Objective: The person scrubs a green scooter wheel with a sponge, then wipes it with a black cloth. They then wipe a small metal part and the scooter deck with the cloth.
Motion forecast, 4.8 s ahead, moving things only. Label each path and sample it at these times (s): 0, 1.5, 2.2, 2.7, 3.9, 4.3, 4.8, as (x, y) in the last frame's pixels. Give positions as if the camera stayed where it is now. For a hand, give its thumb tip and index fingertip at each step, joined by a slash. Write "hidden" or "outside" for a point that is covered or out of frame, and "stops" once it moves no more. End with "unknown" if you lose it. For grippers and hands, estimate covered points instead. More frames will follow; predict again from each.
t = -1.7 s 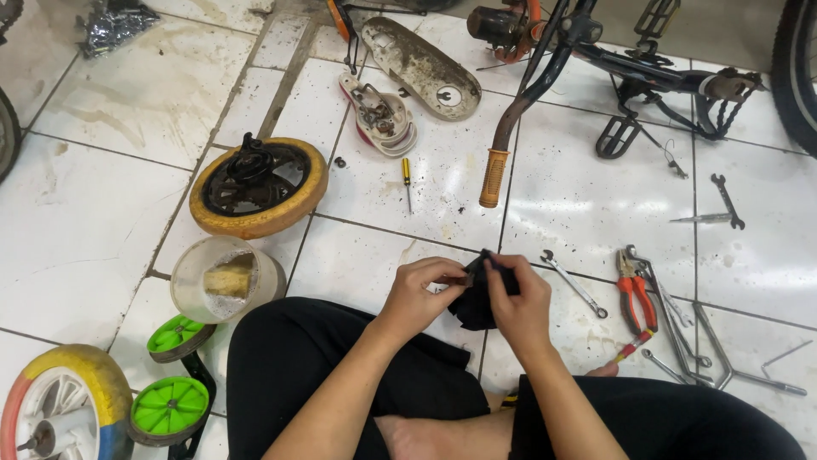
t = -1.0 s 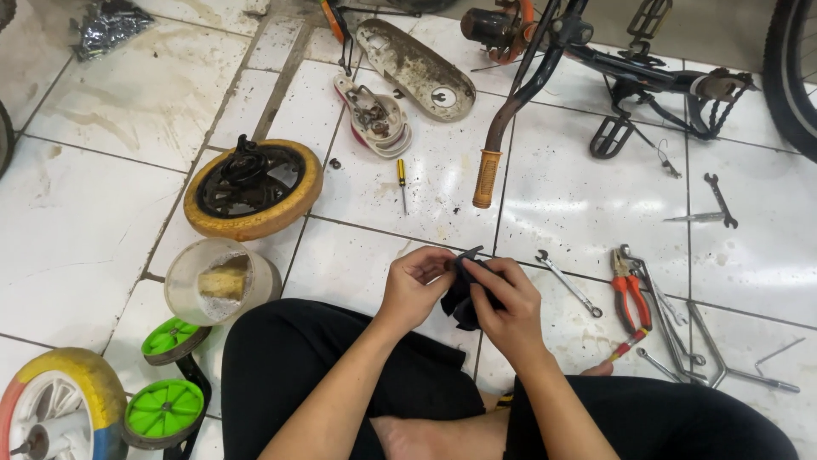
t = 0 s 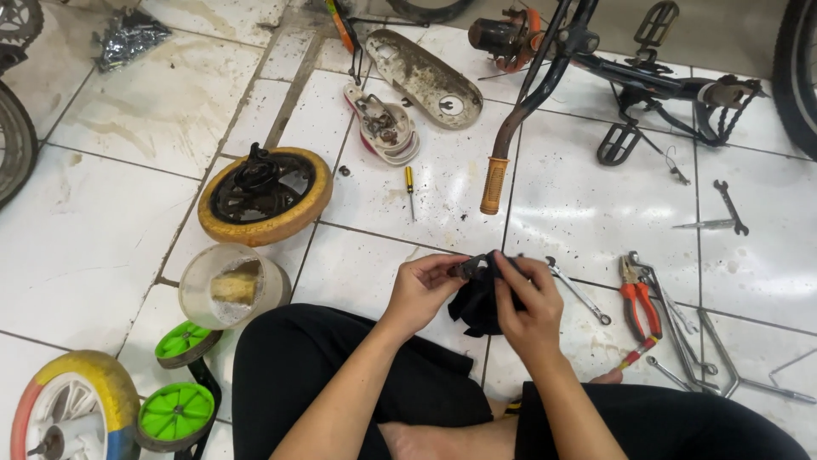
small dark metal bracket: (471, 267) (472, 271) (468, 271) (468, 267) (449, 272) (457, 270) (458, 275)
left hand: (466, 282)/(469, 258) (470, 288)/(474, 265) (472, 284)/(476, 262) (467, 281)/(467, 259) (442, 252)/(450, 273) (445, 254)/(451, 278) (455, 255)/(456, 277)
right hand: (502, 276)/(497, 253) (492, 272)/(487, 252) (495, 272)/(490, 251) (514, 263)/(511, 244) (462, 287)/(468, 266) (490, 267)/(490, 254) (476, 275)/(475, 257)

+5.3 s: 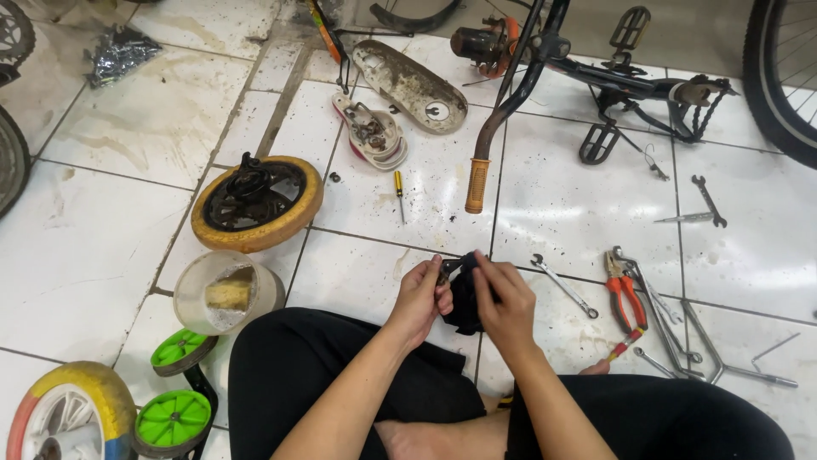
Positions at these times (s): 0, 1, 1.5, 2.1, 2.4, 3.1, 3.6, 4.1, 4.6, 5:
black cloth: (465, 299) (470, 298) (469, 296) (487, 292) (486, 290) (481, 294) (464, 299) (465, 300) (468, 295) (458, 288)
small dark metal bracket: (448, 268) (460, 263) (458, 263) (448, 252) (444, 252) (446, 254) (447, 260) (454, 268) (449, 262) (443, 260)
left hand: (438, 253)/(440, 275) (454, 268)/(454, 267) (449, 264)/(455, 244) (443, 258)/(458, 250) (433, 253)/(448, 249) (440, 257)/(449, 253) (453, 268)/(449, 268) (464, 278)/(447, 278) (457, 275)/(453, 256) (456, 275)/(449, 264)
right hand: (478, 269)/(475, 250) (472, 278)/(467, 278) (477, 272)/(474, 273) (523, 265)/(512, 269) (519, 267)/(510, 264) (534, 257)/(503, 250) (462, 281)/(466, 272) (478, 276)/(471, 267) (475, 278)/(475, 254) (465, 281)/(455, 259)

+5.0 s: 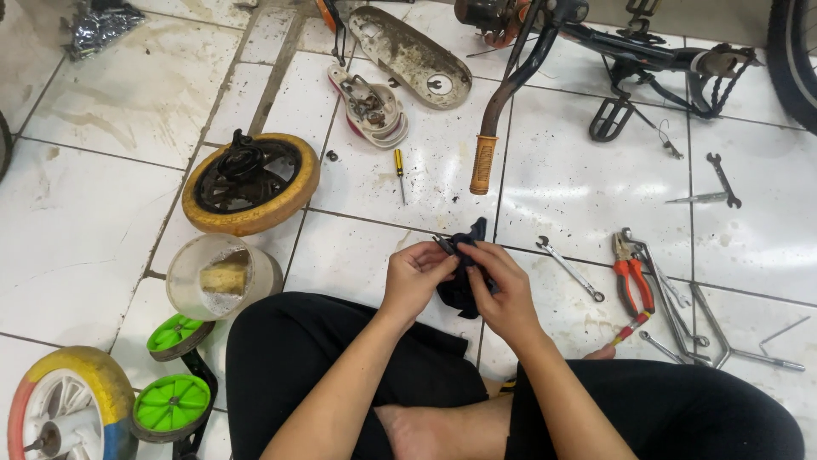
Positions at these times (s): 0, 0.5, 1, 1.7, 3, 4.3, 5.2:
small dark metal bracket: (446, 245) (445, 244) (448, 247) (454, 248) (451, 257) (449, 263) (408, 240)
left hand: (459, 261)/(452, 249) (461, 257)/(454, 254) (459, 262)/(454, 258) (463, 267)/(460, 248) (458, 277)/(458, 248) (457, 290)/(447, 266) (409, 255)/(402, 209)
right hand: (470, 268)/(459, 245) (469, 262)/(466, 242) (465, 270)/(469, 247) (480, 255)/(475, 251) (464, 263)/(474, 237) (471, 261)/(469, 253) (464, 275)/(473, 243)

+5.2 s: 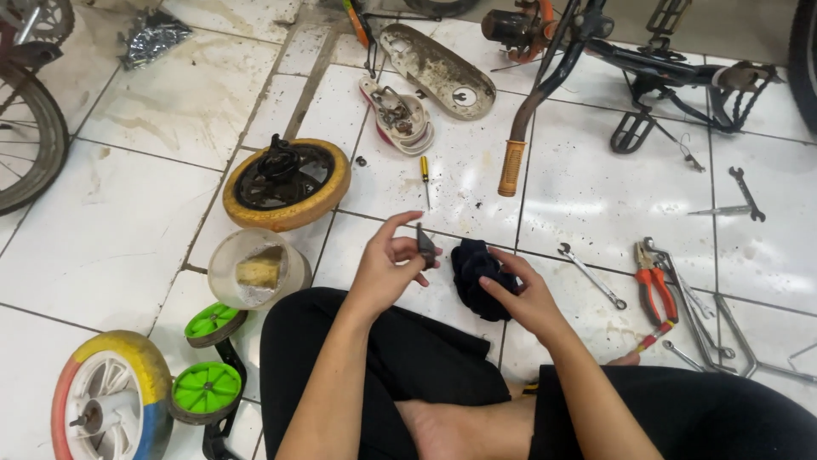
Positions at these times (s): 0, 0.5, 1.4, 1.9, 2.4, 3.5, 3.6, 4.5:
black cloth: (480, 279) (477, 300) stops
small dark metal bracket: (425, 247) (363, 212) (363, 198) (375, 190) (386, 200) (377, 206) (377, 206) (368, 209)
dirty plastic chain guard (scooter deck): (437, 72) (437, 72) (427, 75) (448, 101) (498, 172) (473, 181) (454, 202) (430, 228)
left hand: (427, 260)/(420, 217) (360, 209)/(368, 197) (369, 186)/(373, 186) (386, 191)/(367, 191) (401, 203)/(391, 200) (378, 198)/(378, 200) (379, 200)/(378, 202) (362, 191)/(373, 203)
right hand: (478, 282)/(487, 252) (444, 280)/(440, 258) (472, 149)/(470, 121) (484, 163)/(481, 158) (530, 238)/(527, 236) (528, 242)/(533, 233) (514, 256)/(516, 248) (526, 214)/(527, 200)

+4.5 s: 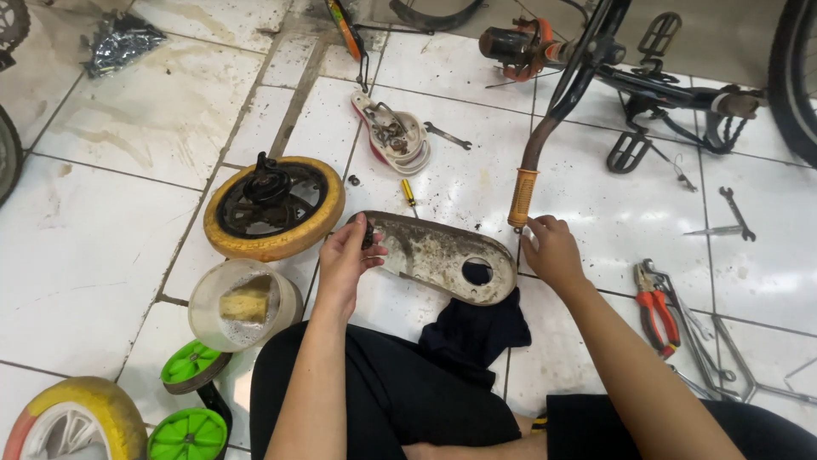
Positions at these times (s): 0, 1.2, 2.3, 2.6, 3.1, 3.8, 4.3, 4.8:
small dark metal bracket: (366, 235) (378, 237) (372, 235) (389, 233) (381, 228) (373, 228) stops
small metal washer: (517, 230) hidden (491, 207) stops
left hand: (360, 217)/(372, 228) (364, 220)/(380, 214) (360, 220)/(374, 213) (386, 229)/(395, 217) (375, 223)/(387, 215) (368, 223)/(376, 216) stops
right hand: (525, 237)/(527, 223) (465, 242)/(463, 237) (475, 246)/(474, 230) (463, 254)/(461, 233) (457, 249)/(455, 234) (501, 219)/(504, 206) (496, 214)/(492, 208) (494, 215)/(491, 207)

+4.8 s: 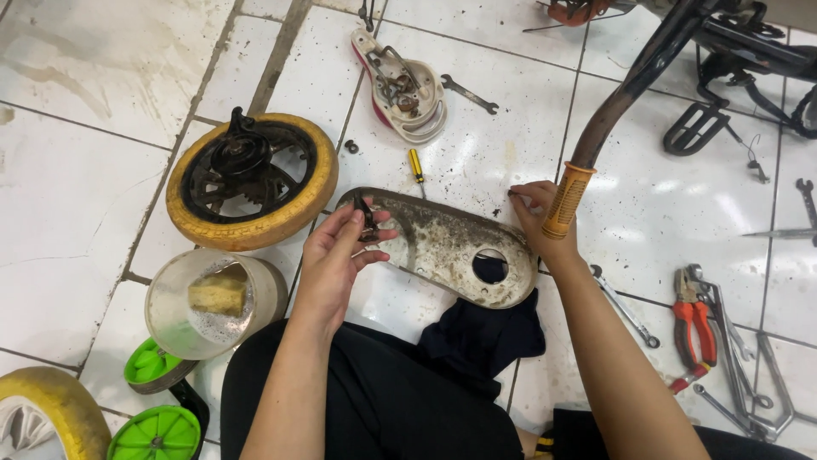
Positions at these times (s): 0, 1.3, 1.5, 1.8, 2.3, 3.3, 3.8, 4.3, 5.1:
small dark metal bracket: (365, 218) (319, 212) (315, 212) (314, 211) (314, 211) (315, 210) (325, 214) (294, 244) (268, 239)
dirty plastic chain guard (scooter deck): (439, 247) (450, 232) (456, 222) (459, 213) (450, 230) (456, 257) (453, 270) (453, 270) (478, 286)
left hand: (359, 215)/(371, 201) (294, 211)/(313, 196) (292, 212)/(312, 197) (291, 210)/(309, 197) (290, 210)/(307, 194) (299, 202)/(303, 190) (326, 219)/(322, 201) (277, 231)/(297, 225) (247, 238)/(269, 219)
right hand: (515, 199)/(512, 190) (551, 219)/(546, 216) (566, 208)/(560, 212) (581, 205)/(573, 193) (540, 233)/(542, 240) (549, 249)/(554, 239) (543, 296)/(533, 278) (567, 307)/(566, 277) (586, 311)/(589, 287)

